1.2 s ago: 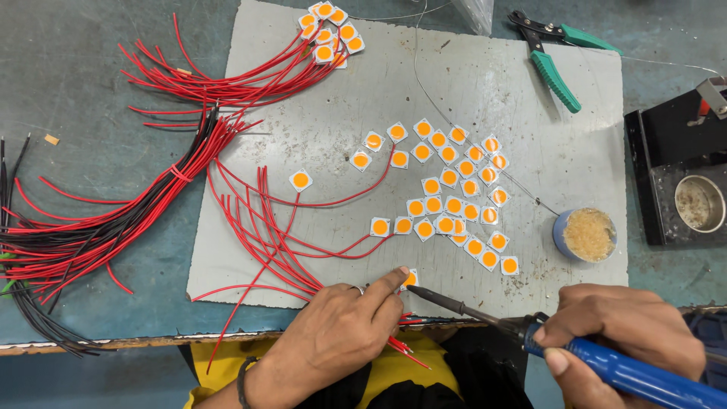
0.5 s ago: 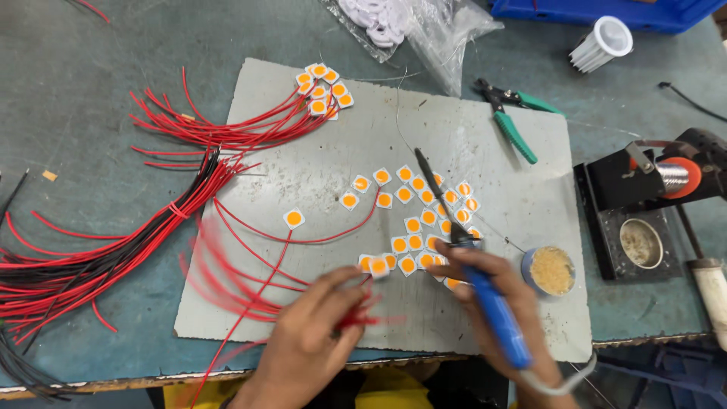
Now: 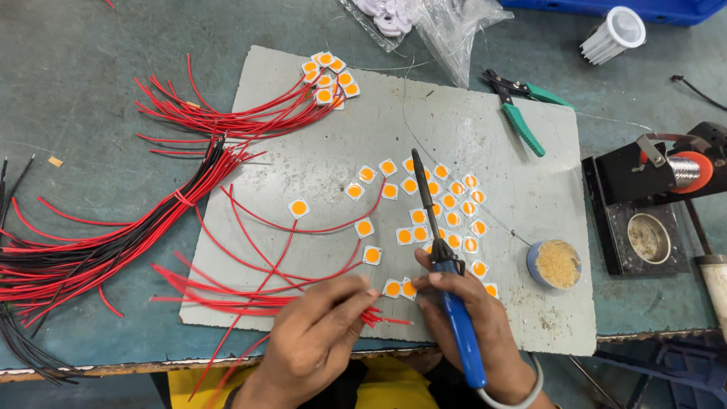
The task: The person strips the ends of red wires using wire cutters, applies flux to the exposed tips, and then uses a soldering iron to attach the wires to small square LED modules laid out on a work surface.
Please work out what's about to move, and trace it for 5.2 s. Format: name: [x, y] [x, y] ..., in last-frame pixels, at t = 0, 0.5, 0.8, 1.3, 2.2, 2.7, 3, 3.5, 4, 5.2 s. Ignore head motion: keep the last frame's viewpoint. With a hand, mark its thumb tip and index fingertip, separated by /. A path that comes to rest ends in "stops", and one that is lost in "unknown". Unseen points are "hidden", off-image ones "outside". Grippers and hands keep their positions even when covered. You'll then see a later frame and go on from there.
blue soldering iron: [448, 270] [445, 270] [443, 272] [433, 281] [546, 364] [532, 365] [529, 368] [580, 351] [516, 285] [475, 288]
small bunch of loose red wires: [264, 304] [280, 307] [278, 306] [269, 303] [278, 298] [282, 299] [282, 300] [277, 303] [259, 300] [287, 306]
square white and orange LED module: [392, 289] [392, 290] [391, 294] [382, 273] [388, 277] [388, 277] [388, 277] [388, 277] [381, 263] [382, 262]
square white and orange LED module: [409, 289] [409, 293] [406, 296] [401, 301] [401, 306] [403, 306] [402, 306] [399, 308] [385, 250] [388, 245]
square white and orange LED module: [490, 291] [490, 291] [490, 291] [490, 291] [490, 291] [490, 291] [490, 291] [490, 291] [486, 291] [440, 306]
left hand: [360, 316]/[371, 290] [375, 346]/[375, 320] [374, 351]/[375, 323] [373, 334]/[363, 321] [375, 337]/[376, 327] [374, 340]/[370, 333] [374, 340]/[371, 332] [370, 344]/[370, 332] [360, 303]/[366, 276] [391, 345]/[397, 327]
right hand: [422, 304]/[434, 276] [418, 304]/[433, 276] [416, 307]/[432, 283] [407, 315]/[422, 289] [561, 370]/[563, 359] [531, 368]/[532, 363] [524, 374]/[529, 370] [594, 357]/[592, 340] [494, 308]/[502, 295] [443, 321]/[465, 298]

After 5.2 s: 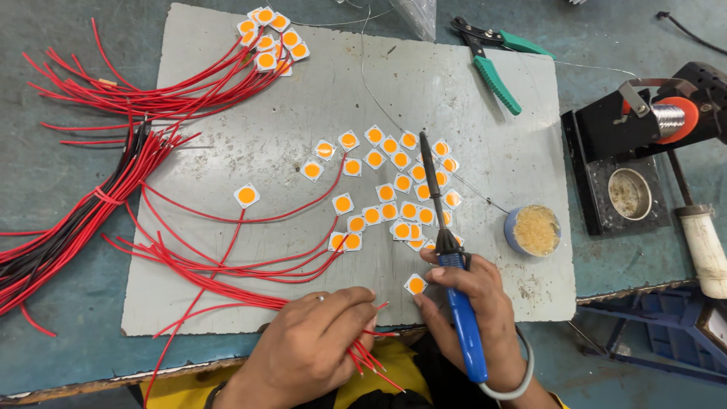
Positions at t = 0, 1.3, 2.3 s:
blue soldering iron: [452, 261] [657, 357] [651, 371]
square white and orange LED module: [416, 284] [389, 293] [391, 293]
left hand: [368, 328]/[373, 309] [367, 338]/[358, 316] [363, 332]/[358, 314]
right hand: [421, 297]/[441, 273] [699, 368]/[676, 353] [681, 379]/[667, 360]

